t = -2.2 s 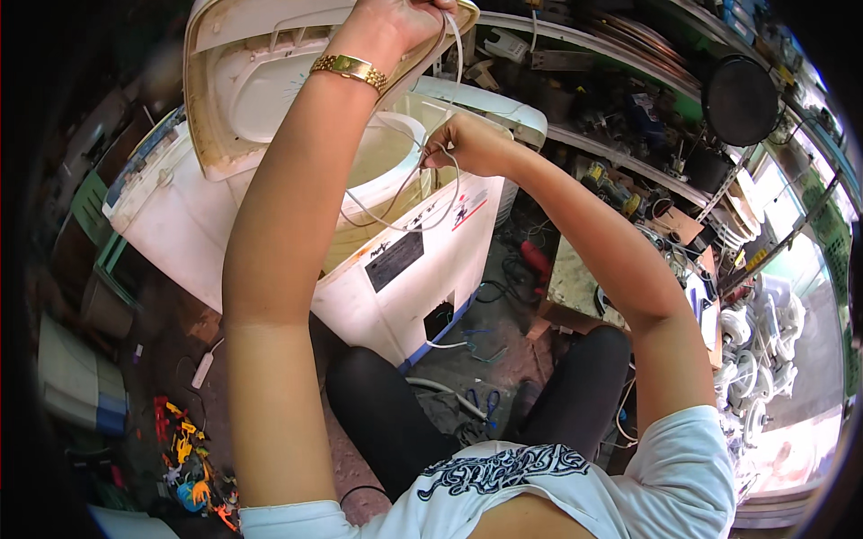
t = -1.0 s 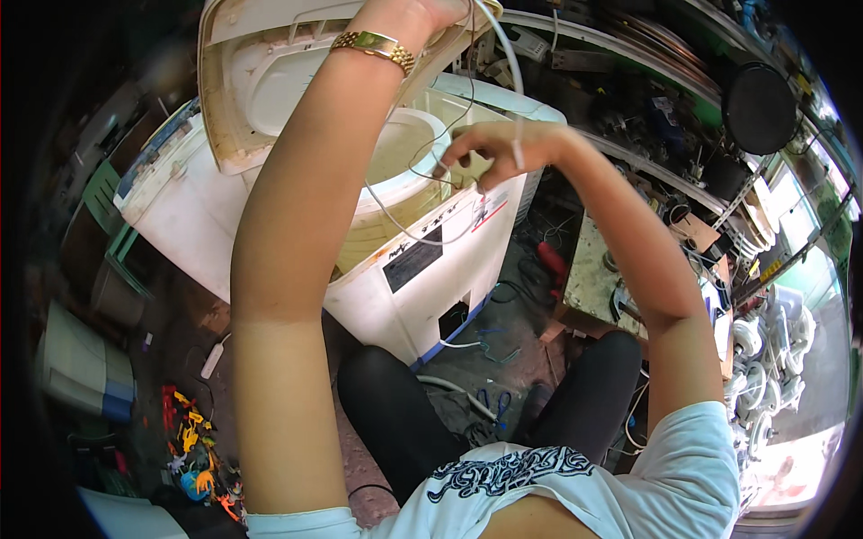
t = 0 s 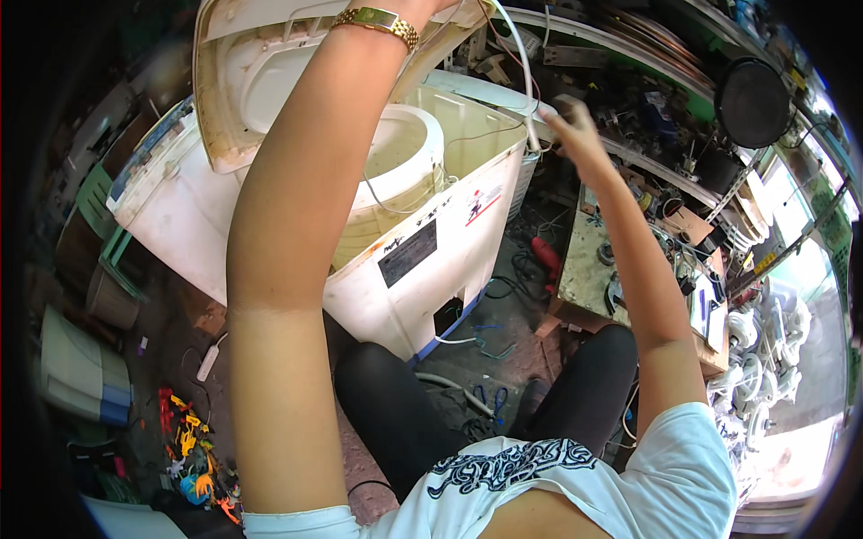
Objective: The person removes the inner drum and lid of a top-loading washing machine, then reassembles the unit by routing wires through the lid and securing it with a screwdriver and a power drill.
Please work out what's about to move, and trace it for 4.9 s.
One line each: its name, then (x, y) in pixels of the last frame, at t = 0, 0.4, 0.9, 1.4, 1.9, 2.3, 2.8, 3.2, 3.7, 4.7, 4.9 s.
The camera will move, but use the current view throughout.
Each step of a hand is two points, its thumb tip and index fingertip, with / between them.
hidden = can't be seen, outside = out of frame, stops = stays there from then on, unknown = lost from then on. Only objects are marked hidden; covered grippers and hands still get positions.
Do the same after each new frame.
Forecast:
white washing machine top cover with blue lid: (294, 61) (301, 52) (302, 53) (297, 52) (301, 52) (304, 46) (298, 51) (299, 53) (298, 87) (342, 98) (329, 103)
thin brown and grey wires: (499, 124) (489, 97) (471, 139) (460, 146) (472, 140) (436, 121) (435, 113) (443, 125) (450, 135) (452, 142) (448, 154)
translucent white tube: (525, 67) (610, 21) hidden hidden hidden hidden (478, 46) (496, 54) hidden hidden hidden
left hand: outside outside outside outside outside outside outside outside outside (466, 98)/(489, 85) (455, 117)/(466, 90)
right hand: (531, 110)/(543, 104) (503, 86)/(493, 94) (466, 189)/(428, 138) (446, 182)/(427, 161) (481, 150)/(458, 114) (424, 116)/(422, 123) (420, 111)/(399, 107) (424, 135)/(415, 130) (435, 137)/(430, 137) (443, 177)/(441, 164) (461, 206)/(460, 176)

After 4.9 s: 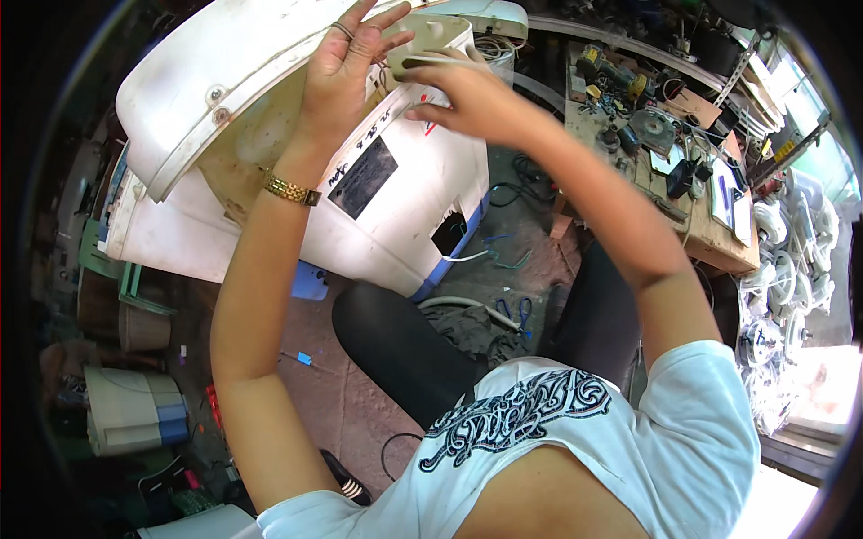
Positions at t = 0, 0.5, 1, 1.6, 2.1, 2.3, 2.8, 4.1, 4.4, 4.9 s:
white washing machine top cover with blue lid: (236, 70) (273, 69) (303, 72) (294, 62) (277, 38) (282, 21) (285, 36) (277, 32) stops
thin brown and grey wires: (375, 67) (377, 76) (390, 89) (382, 97) (336, 74) (336, 83) (339, 93) (384, 68) stops
translucent white tube: hidden (424, 85) hidden hidden (414, 99) (442, 138) (435, 144) (405, 1) outside (400, 4)
left hand: (364, 29)/(376, 2) (405, 66)/(413, 33) (430, 100)/(419, 45) (376, 115)/(417, 52) (371, 76)/(397, 38) (377, 61)/(401, 42) (380, 90)/(403, 64) (382, 73)/(372, 76) (379, 73)/(369, 74) (382, 78)/(375, 78)
right hand: (413, 114)/(406, 85) (442, 213)/(444, 206) (458, 233)/(453, 223) (453, 216)/(446, 204) (432, 224)/(430, 221) (435, 221)/(435, 217) (462, 223)/(464, 224) outside/(429, 12) outside/(408, 2) (399, 8)/(408, 23)

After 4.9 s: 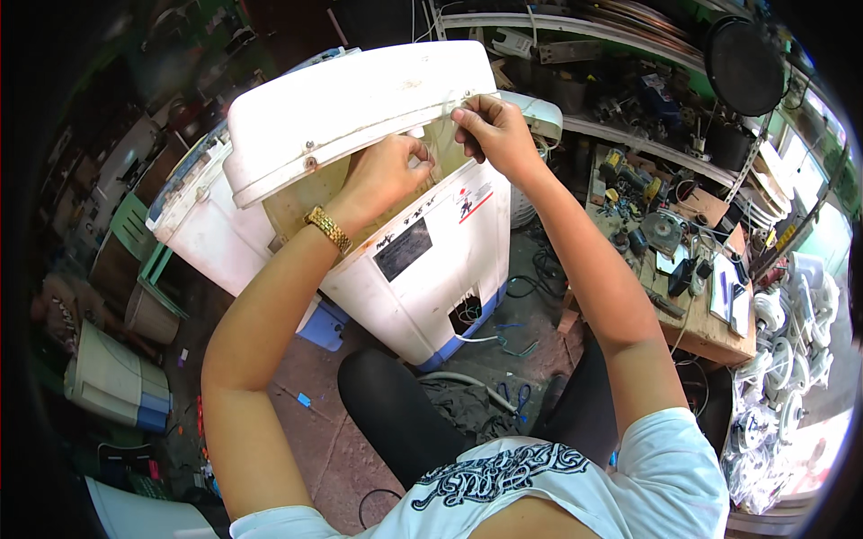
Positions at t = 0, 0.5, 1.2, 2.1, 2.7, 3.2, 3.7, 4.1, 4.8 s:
white washing machine top cover with blue lid: (356, 105) (359, 106) (366, 112) (349, 93) (348, 90) (363, 117) (336, 152) (371, 158) (390, 158)
translucent white tube: (452, 108) (452, 111) (483, 123) (450, 113) (466, 127) (480, 140) hidden hidden hidden
left hand: (428, 169)/(422, 167) (429, 170)/(422, 167) (434, 175)/(425, 168) (406, 144)/(398, 123) (409, 129)/(400, 127) (429, 157)/(424, 144) (428, 174)/(423, 180) (449, 198)/(425, 166) (346, 234)/(346, 180)
right hand: (451, 112)/(456, 125) (448, 112)/(453, 126) (461, 149)/(471, 149) (446, 146)/(457, 136) (447, 154)/(441, 137) (462, 149)/(461, 140) (499, 243)/(493, 235) (466, 292)/(461, 280) (461, 290)/(452, 290)

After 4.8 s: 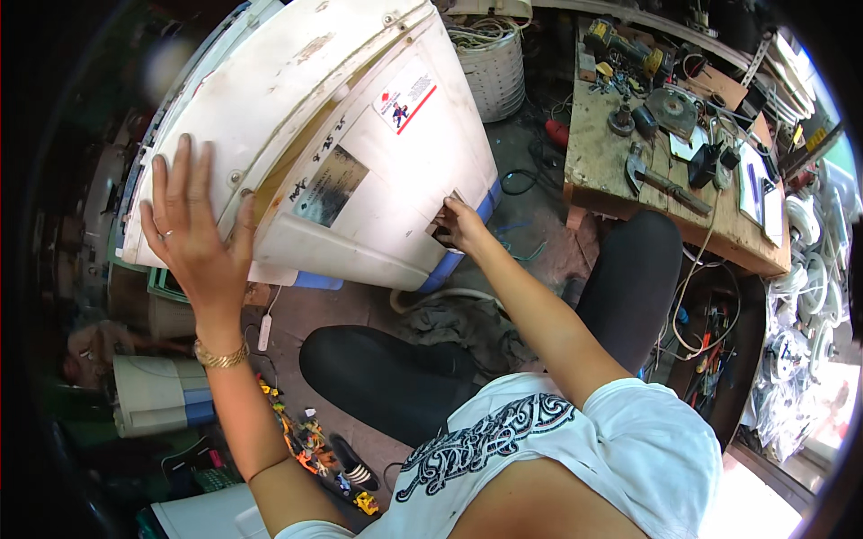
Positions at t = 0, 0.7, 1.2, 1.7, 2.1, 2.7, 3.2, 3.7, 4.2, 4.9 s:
white washing machine top cover with blue lid: (263, 94) (301, 94) (284, 101) (285, 102) (291, 103) (299, 103) (294, 109) (296, 106) (294, 113) (287, 98)
left hand: (248, 197)/(213, 147) (184, 186)/(189, 176) (177, 199)/(173, 183) (177, 201)/(173, 185) (188, 204)/(180, 191) (199, 211)/(192, 195) (190, 205)/(187, 186) (192, 202)/(188, 184) (197, 201)/(188, 186) (183, 221)/(200, 180)
right hand: (445, 201)/(436, 202) outside outside outside outside outside outside outside outside outside

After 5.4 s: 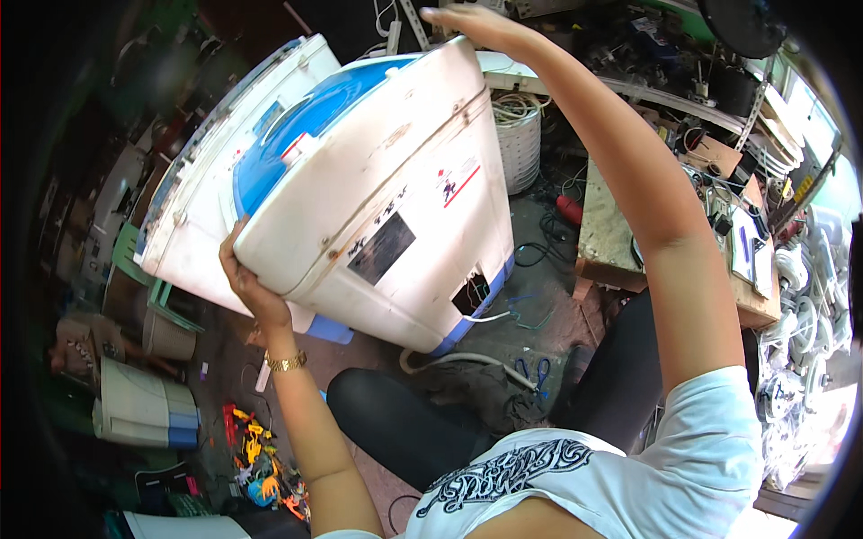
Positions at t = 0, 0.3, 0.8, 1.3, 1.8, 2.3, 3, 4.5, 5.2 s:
white washing machine top cover with blue lid: (351, 155) (328, 172) (331, 174) (328, 168) (340, 161) (346, 150) (327, 153) (338, 163) (360, 157)
left hand: (220, 274)/(226, 241) (214, 276)/(224, 241) (230, 239)/(233, 224) (245, 226)/(237, 215) (275, 208)/(259, 185) (221, 248)/(210, 223) (209, 292)/(201, 270) (239, 273)/(225, 247) (342, 160)/(313, 91)
right hand: (400, 27)/(409, 25) (398, 52)/(383, 44) (340, 51)/(343, 26) (357, 49)/(370, 37) (406, 47)/(391, 64) (411, 50)/(390, 58) (405, 60)/(393, 56) (340, 7)/outside (406, 23)/(406, 17)

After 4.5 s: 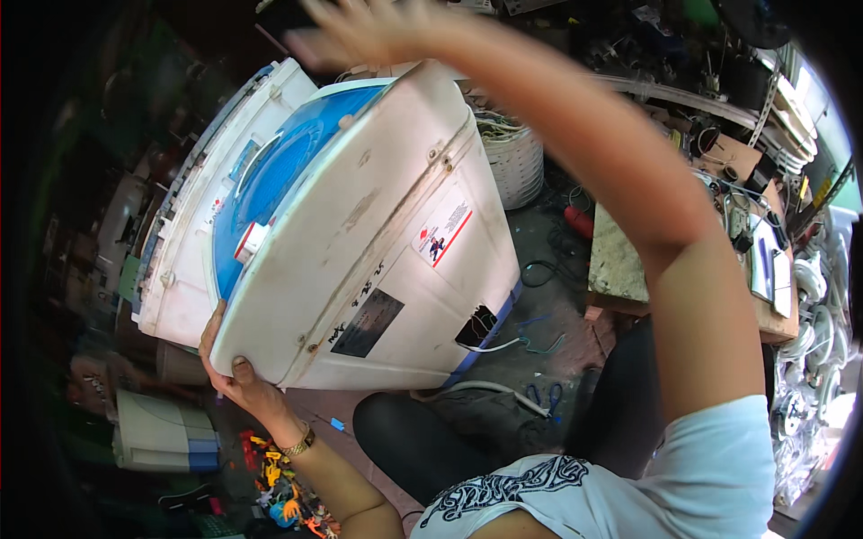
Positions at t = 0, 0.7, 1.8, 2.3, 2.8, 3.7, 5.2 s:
white washing machine top cover with blue lid: (330, 209) (349, 211) (346, 183) (327, 177) (310, 172) (323, 209) (380, 164)
long screwdriver with blue handle: hidden hidden hidden (698, 381) (698, 381) (629, 371) (507, 253)
left hand: (235, 351)/(221, 311) (320, 235)/(266, 156) (375, 181)/(382, 91) unknown
right hand: (298, 24)/outside (390, 30)/(393, 20) (421, 164)/(438, 114) (731, 312)/(725, 306) (619, 416)/(621, 401) (636, 386)/(636, 356) (512, 280)/(512, 255)

